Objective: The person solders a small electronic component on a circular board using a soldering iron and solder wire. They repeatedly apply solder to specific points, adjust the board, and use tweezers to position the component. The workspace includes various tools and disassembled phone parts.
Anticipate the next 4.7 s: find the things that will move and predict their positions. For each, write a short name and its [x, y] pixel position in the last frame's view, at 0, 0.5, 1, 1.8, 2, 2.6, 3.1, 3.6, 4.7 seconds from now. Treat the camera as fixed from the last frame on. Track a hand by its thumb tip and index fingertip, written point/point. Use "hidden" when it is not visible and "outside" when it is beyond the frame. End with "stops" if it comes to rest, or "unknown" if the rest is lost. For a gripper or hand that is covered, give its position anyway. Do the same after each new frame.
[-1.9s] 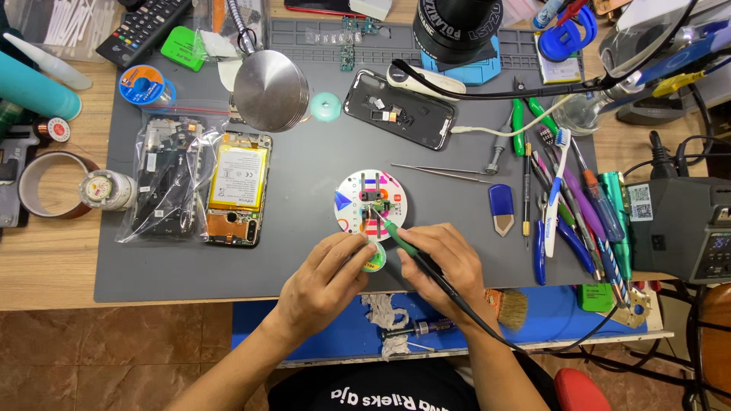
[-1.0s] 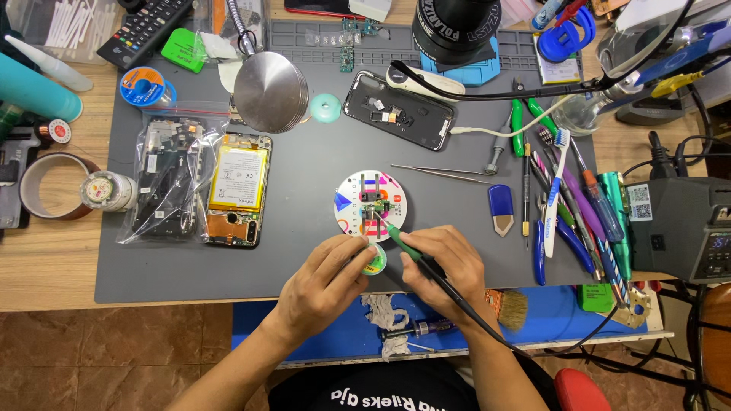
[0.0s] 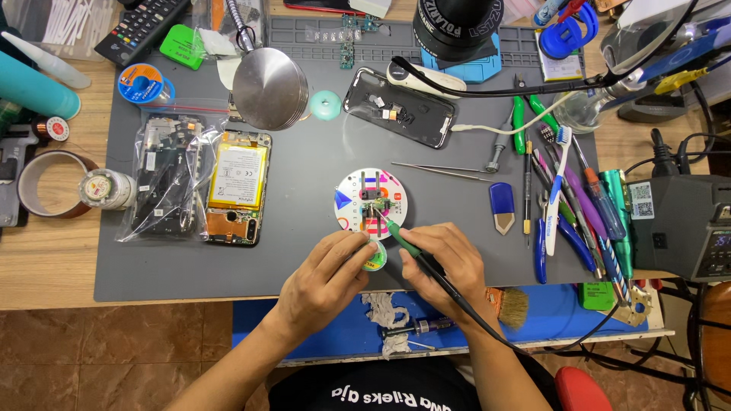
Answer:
green-handled soldering iron: [420, 256] [419, 255] [419, 255] [425, 255] [426, 255] [701, 309] outside outside outside
small green spool of solder wick: [373, 256] [372, 255] [372, 256] [374, 256] [374, 257] [402, 276] [444, 287] [458, 275] [442, 276]
blue-handled flush cutters: [554, 232] [554, 232] [554, 232] [554, 232] [554, 232] [554, 232] [554, 232] [554, 232] [602, 269]
left hand: [362, 259]/[375, 244] [361, 258]/[375, 245] [359, 259]/[375, 245] [363, 260]/[374, 246] [362, 260]/[375, 246] [397, 287]/[408, 269] [433, 292]/[455, 281] [445, 280]/[469, 271] [433, 280]/[455, 274]
right hand: [401, 249]/[402, 236] [397, 248]/[397, 235] [397, 247]/[397, 235] [408, 249]/[413, 237] [408, 249]/[413, 237] [724, 308]/[686, 286] outside outside [619, 289]/[589, 256]

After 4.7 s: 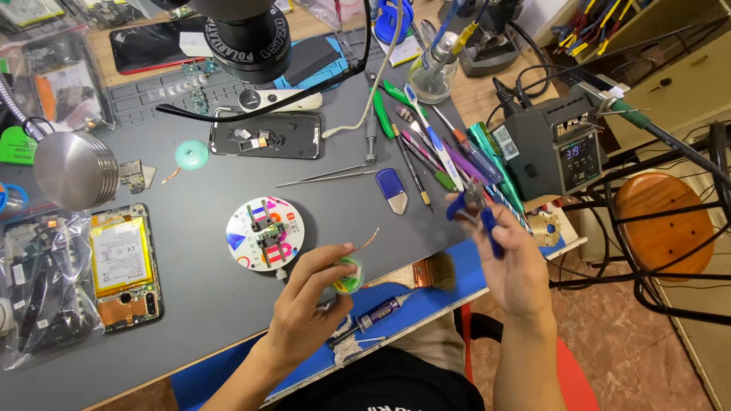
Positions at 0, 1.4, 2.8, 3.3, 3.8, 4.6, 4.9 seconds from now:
green-handled soldering iron: [646, 124] [646, 124] [658, 129] [458, 224] [329, 244] [337, 236] [336, 204]
small green spool of solder wick: [347, 275] [327, 281] [347, 278] [288, 273] [272, 272] stops
blue-handled flush cutters: [480, 215] [388, 256] [428, 197] stops
left hand: [344, 281]/[353, 269] [330, 286]/[335, 275] [338, 290]/[345, 265] [280, 289]/[283, 272] [266, 284]/[264, 270] stops
right hand: [494, 228]/[465, 208] [398, 254]/[383, 270] [664, 123]/[655, 119] [451, 222]/[452, 209] [313, 246]/[311, 232] [320, 239]/[321, 228] [314, 212]/[313, 198]

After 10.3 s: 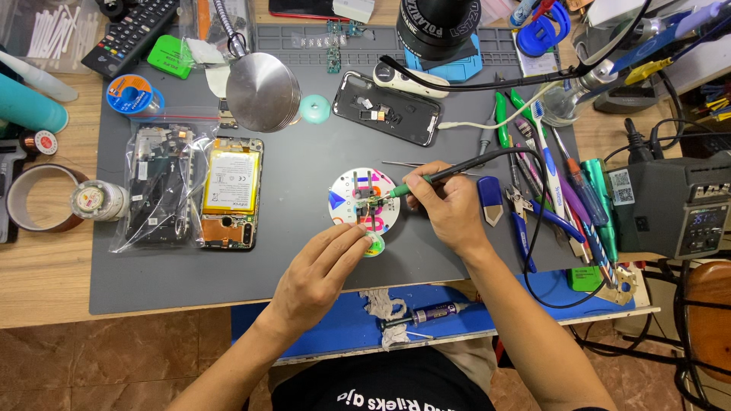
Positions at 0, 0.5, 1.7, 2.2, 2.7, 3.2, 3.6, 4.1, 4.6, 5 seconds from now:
green-handled soldering iron: [428, 179] [427, 179] [426, 178] [440, 236] [404, 257] [394, 255] [391, 256] stops
right hand: [409, 176]/[408, 183] [409, 177]/[407, 183] [406, 179]/[403, 187] [423, 235]/[421, 213] [393, 256]/[394, 238] [385, 255]/[385, 235] [381, 257]/[382, 233] stops

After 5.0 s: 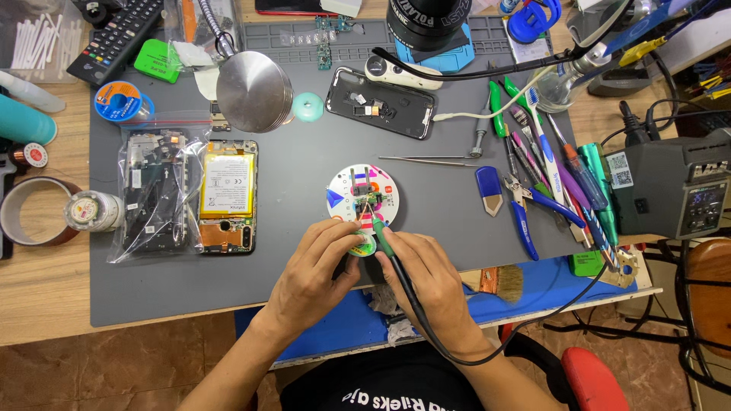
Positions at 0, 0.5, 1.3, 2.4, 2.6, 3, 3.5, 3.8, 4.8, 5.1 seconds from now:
green-handled soldering iron: [393, 258] [421, 259] [421, 213] outside outside stops
small green spool of solder wick: [363, 243] [346, 232] [312, 220] [395, 247] [408, 242] [433, 247] [432, 246] [465, 200] [468, 212] [468, 212]
left hand: [356, 253]/[359, 239] [344, 250]/[344, 233] [317, 230]/[317, 213] [409, 263]/[416, 255] [413, 266]/[428, 250] [433, 264]/[455, 241] [358, 238]/[341, 163] [357, 241]/[330, 161] [360, 229]/[317, 172] [363, 228]/[317, 172]
right hand: [381, 256]/[383, 231] [409, 261]/[413, 239] [377, 239]/[400, 197] outside outside [583, 203]/[586, 180] [415, 275]/[454, 195] [450, 226]/[488, 174] [384, 226]/[402, 174] [384, 226]/[395, 175]

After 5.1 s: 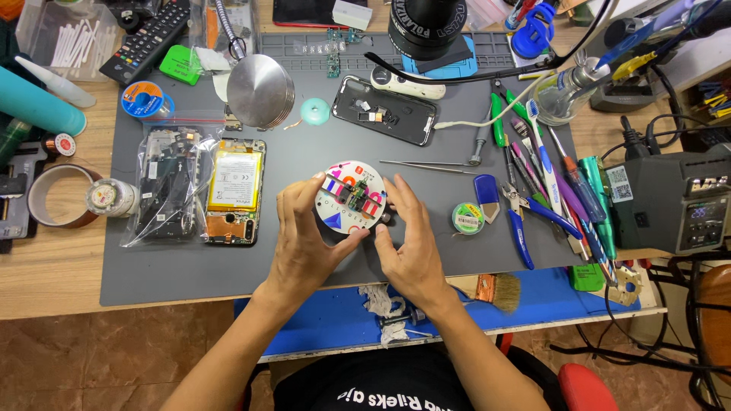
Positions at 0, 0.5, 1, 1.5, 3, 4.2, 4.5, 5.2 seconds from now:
thin black and gold precision knife: [508, 167] [508, 167] [508, 167] [508, 167] [423, 196] [359, 208] stops
left hand: [363, 229]/[320, 171] [358, 231]/[321, 171] [361, 226]/[326, 170] [362, 225]/[326, 169] [361, 227]/[331, 171] [124, 28]/[94, 51] [121, 33]/[84, 54] [95, 31]/[81, 57]
right hand: [384, 227]/[396, 178] [379, 225]/[391, 184] [523, 225]/[527, 212] [552, 213]/[551, 197] [421, 197]/[412, 180] [347, 208]/[340, 205] stops

